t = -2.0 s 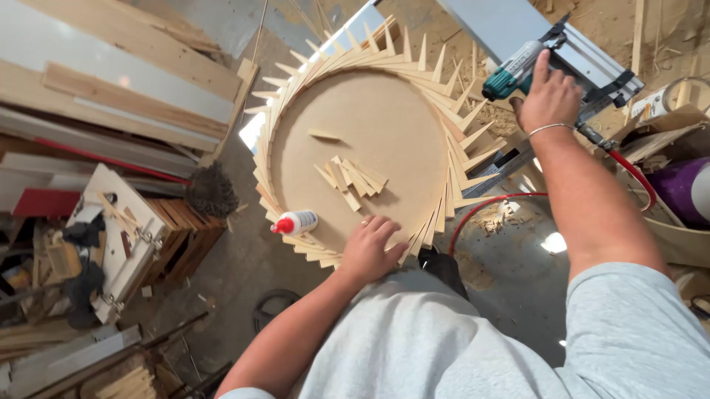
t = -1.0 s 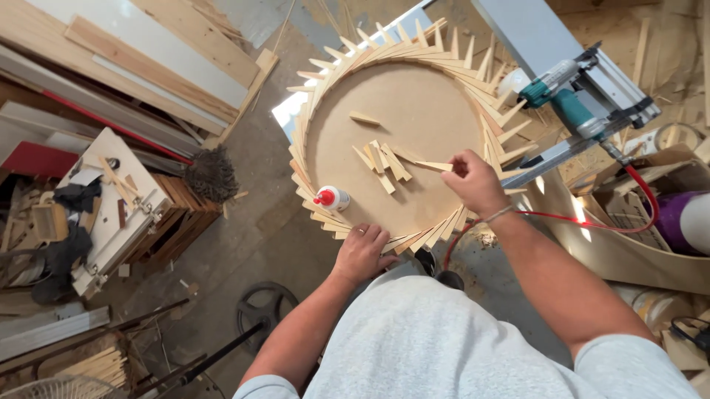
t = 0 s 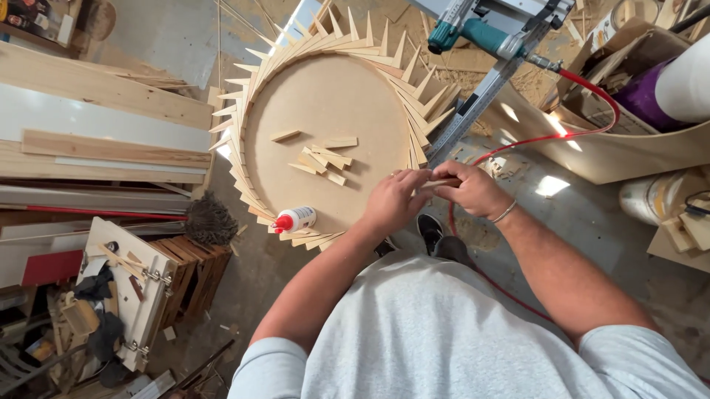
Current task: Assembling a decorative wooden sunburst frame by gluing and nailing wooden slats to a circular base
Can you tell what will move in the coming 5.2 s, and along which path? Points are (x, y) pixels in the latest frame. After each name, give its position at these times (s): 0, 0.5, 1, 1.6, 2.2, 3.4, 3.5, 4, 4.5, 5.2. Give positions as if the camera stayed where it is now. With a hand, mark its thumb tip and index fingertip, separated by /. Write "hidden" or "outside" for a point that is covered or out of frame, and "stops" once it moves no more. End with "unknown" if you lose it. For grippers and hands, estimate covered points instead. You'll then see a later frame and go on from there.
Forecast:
teal pneumatic nail gun: (479, 30) (479, 30) (479, 30) (479, 30) (479, 30) (479, 30) (479, 30) (479, 30) (472, 27) (558, 156)
tapered wooden slat: (437, 183) (442, 159) (441, 146) stops
left hand: (431, 195)/(430, 176) (441, 176)/(434, 157) (414, 158)/(404, 145) (426, 151)/(405, 146) (424, 149)/(407, 153) (425, 148)/(407, 150) (424, 149)/(406, 151) (424, 148)/(409, 151) (429, 149)/(406, 154) (430, 150)/(412, 155)
right hand: (431, 191)/(428, 175) (449, 152)/(451, 154) (443, 144)/(444, 143) (439, 141)/(442, 146) (430, 147)/(428, 156) (436, 145)/(427, 157) (435, 145)/(427, 158) (468, 141)/(476, 145) (471, 44)/(482, 19) (529, 165)/(549, 162)

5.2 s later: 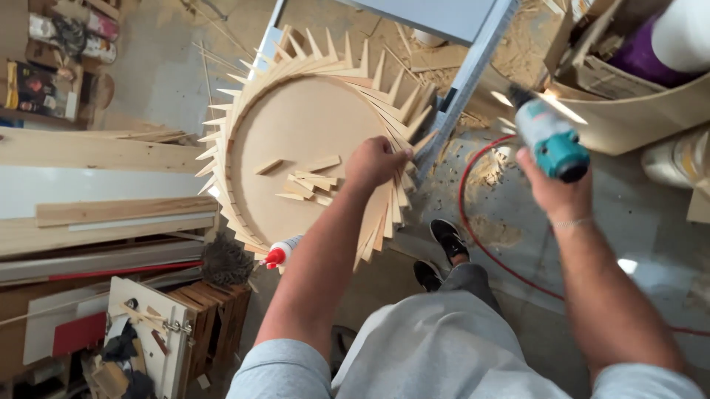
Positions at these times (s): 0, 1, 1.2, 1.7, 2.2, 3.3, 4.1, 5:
teal pneumatic nail gun: (549, 135) (464, 213) (469, 215) (465, 212) (472, 210) (433, 4) (425, 15) (434, 31)
tapered wooden slat: (324, 164) (324, 164) (324, 164) (324, 164) (324, 164) (324, 164) (326, 161) (425, 197)
left hand: (411, 155)/(393, 164) (406, 152)/(385, 160) (406, 154)/(386, 161) (406, 152)/(385, 160) (406, 153)/(386, 161) (411, 155)/(393, 154) (329, 166)/(319, 157) (422, 218)/(410, 192)
right hand: (521, 152)/(543, 143) (448, 212)/(456, 202) (451, 212)/(458, 203) (445, 200)/(452, 197) (460, 206)/(469, 197) (446, 15)/outside (441, 59)/(443, 5) (436, 181)/(434, 185)

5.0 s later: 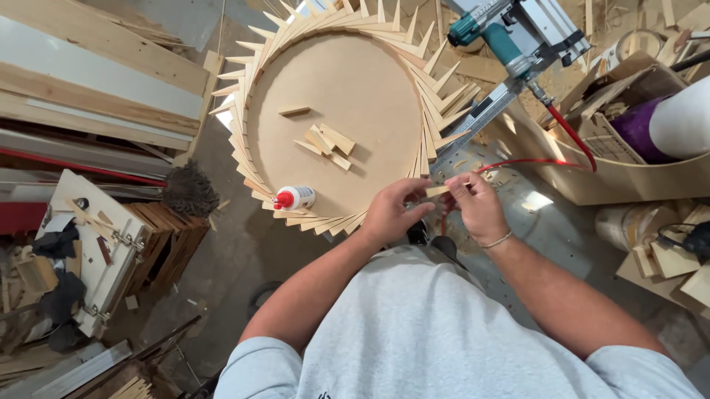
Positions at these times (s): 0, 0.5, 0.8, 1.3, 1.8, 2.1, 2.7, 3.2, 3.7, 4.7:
teal pneumatic nail gun: (499, 40) (499, 40) (499, 40) (499, 40) (499, 40) (499, 40) (499, 40) (499, 40) (500, 28) (550, 172)
tapered wooden slat: (440, 190) (434, 193) (447, 199) (446, 194) (444, 161) (443, 158) stops
left hand: (434, 207)/(431, 181) (424, 205)/(420, 190) (429, 211)/(428, 203) (429, 208)/(427, 198) (409, 166)/(403, 156) (425, 160)/(414, 157) (428, 160)/(413, 159) stops
right hand: (454, 179)/(449, 182) (462, 191)/(457, 196) (424, 210)/(430, 194) (448, 195)/(443, 191) (449, 158)/(450, 159) (448, 154)/(449, 158) (435, 160)/(430, 165) (454, 163)/(444, 163) (485, 56)/(513, 26) (529, 195)/(533, 207)

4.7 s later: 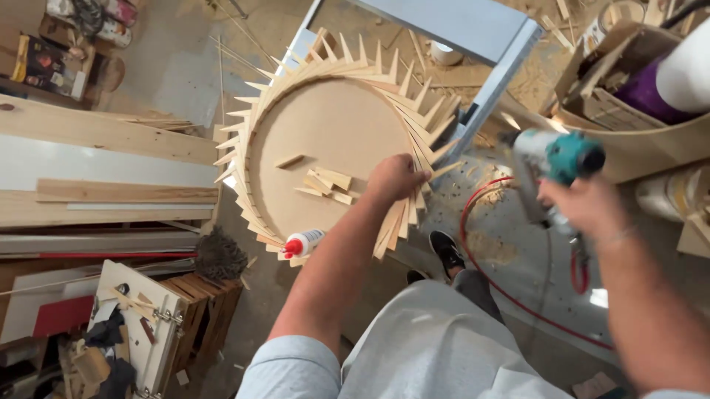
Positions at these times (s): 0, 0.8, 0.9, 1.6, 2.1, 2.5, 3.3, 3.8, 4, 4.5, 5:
teal pneumatic nail gun: (552, 161) (467, 243) (465, 242) (459, 239) (461, 242) (460, 239) (546, 197) (496, 30) (476, 20) (458, 34) (458, 37)
left hand: (429, 174)/(410, 178) (426, 172)/(405, 175) (426, 171)/(405, 174) (425, 176)/(405, 177) (426, 174)/(405, 179) (427, 176)/(406, 179) (443, 186)/(414, 178) (441, 185)/(419, 172) (435, 181)/(421, 173) (437, 177)/(423, 171) (421, 199)/(417, 194)
right hand: (540, 188)/(550, 200) (456, 230)/(463, 233) (459, 228)/(464, 234) (450, 235)/(459, 231) (452, 237)/(455, 227) (453, 233)/(454, 225) (533, 205)/(542, 206) (506, 43)/outside (491, 33)/outside (470, 46)/(458, 6) (477, 77)/(477, 22)

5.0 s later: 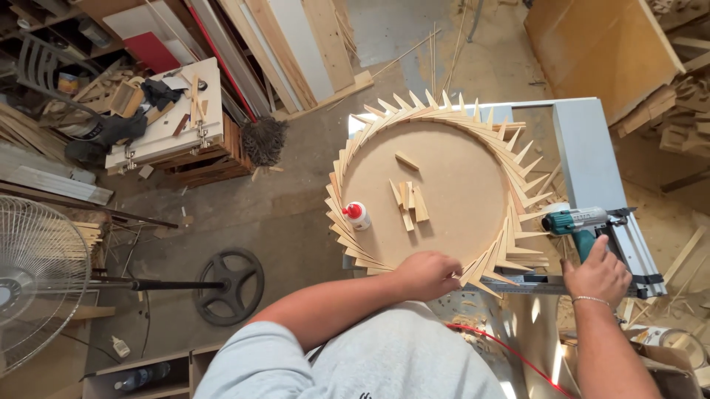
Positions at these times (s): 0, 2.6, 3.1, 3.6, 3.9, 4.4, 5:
round wooden sunburst frame: (427, 194) (439, 200) (420, 186) (423, 189) (424, 187) (434, 178) (436, 179)
tapered wooden slat: (408, 222) (408, 222) (408, 222) (411, 221) (428, 248) (438, 356) (470, 331)
left hand: (457, 282)/(456, 276) (370, 120)/(370, 129) (345, 163)/(343, 165) (328, 228)/(340, 203) (331, 231)/(340, 204) (361, 251)/(361, 225) (362, 255)/(364, 232)

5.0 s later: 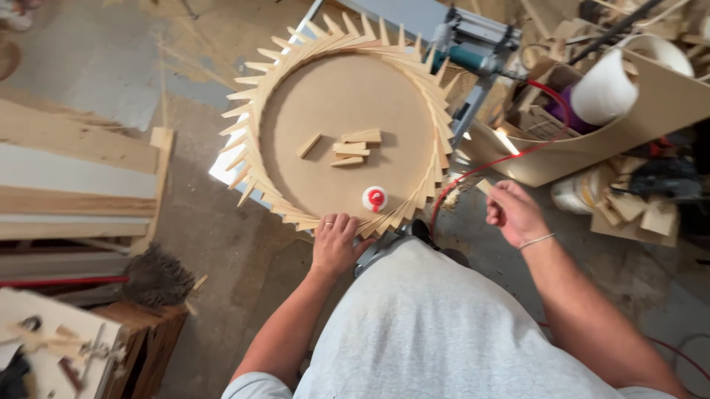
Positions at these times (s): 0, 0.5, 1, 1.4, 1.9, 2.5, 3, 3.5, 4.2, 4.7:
tapered wooden slat: (487, 188) (493, 160) (477, 144) (466, 158) (479, 165) (466, 171) (474, 172) (541, 169) hidden hidden
left hand: (375, 242)/(355, 228) (374, 243)/(359, 228) (422, 239)/(416, 245) (483, 171)/(469, 146) (492, 173)/(481, 157) (459, 157)/(466, 159) (474, 176)/(465, 163) (459, 211)/(458, 207) (420, 231)/(422, 237) (413, 233)/(410, 242)
right hand: (490, 188)/(494, 187) (500, 159)/(501, 151) (494, 132)/(488, 136) (479, 150)/(475, 147) (491, 156)/(481, 157) (480, 179)/(479, 182) (484, 175)/(476, 164) (552, 168)/(550, 170) (582, 139)/(580, 152) (399, 159)/(395, 145)

